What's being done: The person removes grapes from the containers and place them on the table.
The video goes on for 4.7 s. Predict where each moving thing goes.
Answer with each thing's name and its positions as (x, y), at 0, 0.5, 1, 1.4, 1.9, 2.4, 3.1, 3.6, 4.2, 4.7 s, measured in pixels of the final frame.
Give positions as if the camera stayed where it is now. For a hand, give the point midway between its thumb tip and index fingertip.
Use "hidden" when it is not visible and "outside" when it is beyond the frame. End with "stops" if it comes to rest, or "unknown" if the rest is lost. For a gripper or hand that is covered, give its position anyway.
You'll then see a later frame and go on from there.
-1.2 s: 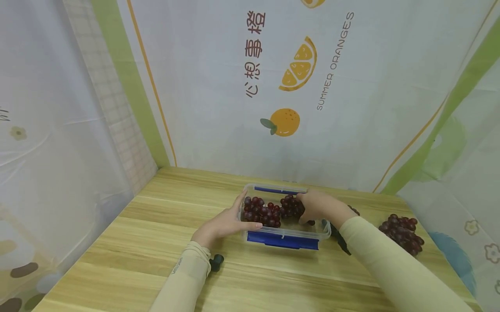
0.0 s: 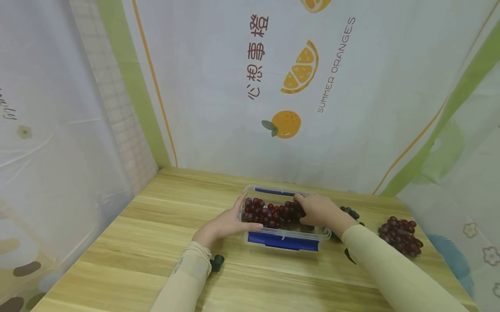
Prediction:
bunch of dark red grapes: (295, 212) (294, 210) (294, 209) (297, 205) (300, 201) (306, 198) (320, 198) (336, 204) (353, 220) (365, 237)
right hand: (294, 213) (295, 208) (295, 205) (298, 199) (302, 194) (308, 190) (324, 188) (336, 194) (351, 209) (361, 227)

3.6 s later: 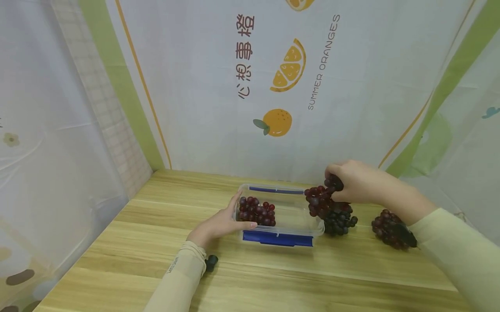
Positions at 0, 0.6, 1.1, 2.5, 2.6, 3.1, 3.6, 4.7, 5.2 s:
bunch of dark red grapes: (327, 199) (343, 215) (355, 232) (348, 261) (349, 263) (347, 269) (345, 270) (342, 271) (347, 270)
right hand: (327, 190) (341, 204) (352, 221) (347, 253) (346, 254) (340, 268) (332, 266) (333, 270) (340, 268)

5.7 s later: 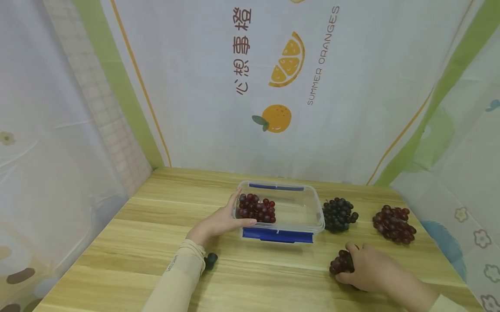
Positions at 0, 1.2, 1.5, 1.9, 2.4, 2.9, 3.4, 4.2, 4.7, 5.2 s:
right hand: (337, 264) (335, 244) (329, 227) (313, 208) (288, 200) (263, 205) (246, 203) stops

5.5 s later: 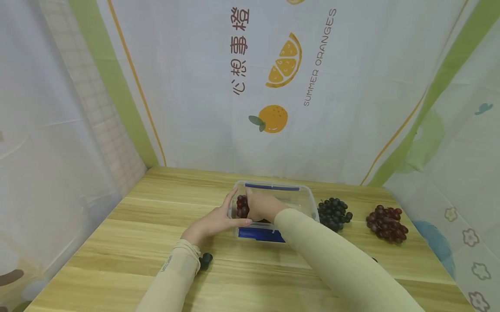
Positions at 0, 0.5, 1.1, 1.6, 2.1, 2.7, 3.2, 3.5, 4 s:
bunch of red grapes: (252, 209) (253, 209) (254, 209) (259, 209) (258, 208) (264, 202) (276, 195) (291, 193) hidden
right hand: (242, 205) (242, 205) (243, 205) (249, 204) (249, 206) (255, 201) (267, 195) (283, 194) unknown

